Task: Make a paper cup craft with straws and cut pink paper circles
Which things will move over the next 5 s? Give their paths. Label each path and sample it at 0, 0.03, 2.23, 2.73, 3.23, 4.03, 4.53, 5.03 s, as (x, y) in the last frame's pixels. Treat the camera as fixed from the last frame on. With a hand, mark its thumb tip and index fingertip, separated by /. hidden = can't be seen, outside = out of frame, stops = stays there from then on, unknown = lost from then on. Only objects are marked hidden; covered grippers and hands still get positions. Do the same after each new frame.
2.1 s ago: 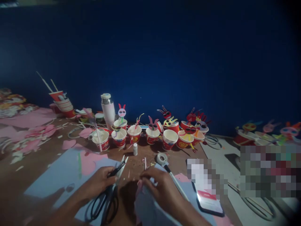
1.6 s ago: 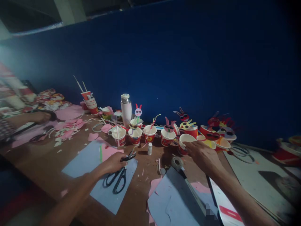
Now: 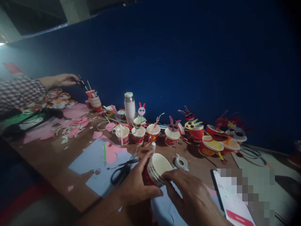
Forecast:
black-handled scissors: (122, 169) (122, 169) (122, 169) (122, 169) (122, 169) (122, 169) (122, 169) (122, 177)
red paper cup: (159, 168) (159, 169) (204, 152) (154, 152) (126, 152) (125, 150) (98, 149) (101, 150)
stack of red paper cups: (153, 172) (153, 172) hidden (194, 147) stops
left hand: (161, 194)/(153, 151) (162, 193)/(154, 152) (171, 168)/(179, 166) unknown
right hand: (170, 181)/(163, 181) (169, 182)/(162, 182) (224, 181)/(216, 175) unknown

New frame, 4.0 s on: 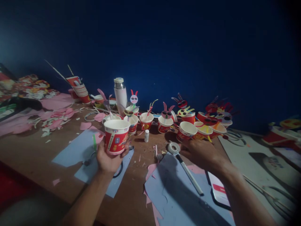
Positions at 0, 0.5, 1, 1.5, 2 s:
black-handled scissors: (119, 164) (119, 164) (113, 165) (120, 163) (131, 170)
red paper cup: (116, 136) (84, 137) (88, 137) (102, 138) (119, 148)
left hand: (105, 137)/(121, 133) (86, 143)/(97, 133) (87, 142)/(100, 135) (95, 140)/(111, 138) (112, 144)/(118, 145)
right hand: (184, 149)/(186, 154) (136, 167)/(137, 170) (117, 167)/(126, 163) (130, 165)/(132, 158) (147, 174)/(145, 169)

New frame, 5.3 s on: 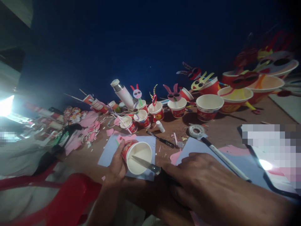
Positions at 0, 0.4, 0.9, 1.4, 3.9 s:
black-handled scissors: (158, 171) (162, 154) (169, 163) (163, 175) hidden
red paper cup: (137, 156) (110, 152) (139, 163) (151, 156) (146, 167)
pink paper circle: hidden (90, 153) (125, 165) (137, 158) hidden
left hand: (125, 139)/(133, 141) (91, 155)/(98, 145) (138, 168)/(129, 150) (148, 163)/(134, 142) (111, 194)/(116, 157)
right hand: (175, 184)/(165, 183) (177, 160)/(165, 150) (177, 161)/(171, 162) (155, 149)/(153, 155) (152, 154)/(147, 162)

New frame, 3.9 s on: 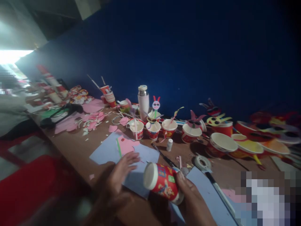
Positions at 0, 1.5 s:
red paper cup: (164, 182) (134, 162)
left hand: (124, 198)/(131, 159) (123, 148)/(132, 147)

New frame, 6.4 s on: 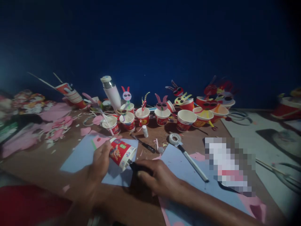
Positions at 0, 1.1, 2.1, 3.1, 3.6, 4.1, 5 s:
black-handled scissors: (134, 167) (138, 164) (137, 163) (141, 149) (142, 149) (139, 151) (136, 169)
red paper cup: (122, 154) (123, 150) (124, 149) (96, 153) (126, 157) (121, 157) (114, 157)
left hand: (110, 140)/(118, 138) (105, 139)/(116, 130) (111, 145)/(113, 131) (86, 149)/(91, 139) (107, 166)/(110, 152) unknown
right hand: (139, 174)/(133, 171) (140, 160)/(135, 167) (144, 170)/(134, 167) (147, 156)/(142, 146) (144, 152)/(141, 142) (141, 159)/(139, 148) (145, 176)/(132, 171)

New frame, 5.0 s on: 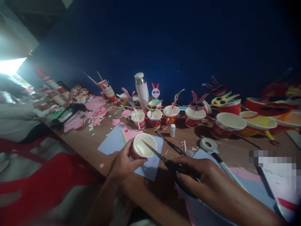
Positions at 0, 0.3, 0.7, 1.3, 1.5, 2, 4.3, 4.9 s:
black-handled scissors: (169, 165) (172, 163) (169, 164) (170, 162) (170, 161) (169, 158) (176, 144) (170, 160)
red paper cup: (143, 148) (148, 149) (148, 149) (150, 148) (149, 147) (151, 146) (155, 170) (143, 144)
left hand: (145, 159)/(139, 138) (149, 160)/(143, 139) (150, 160)/(146, 141) (151, 157)/(147, 140) (151, 155)/(147, 140) (152, 155)/(146, 135) (152, 181)/(151, 150) (146, 153)/(139, 136)
right hand: (180, 175)/(165, 166) (182, 174)/(171, 171) (182, 173)/(170, 171) (178, 168)/(169, 165) (176, 166)/(168, 164) (179, 168)/(167, 159) (181, 157)/(179, 142) (181, 174)/(167, 156)

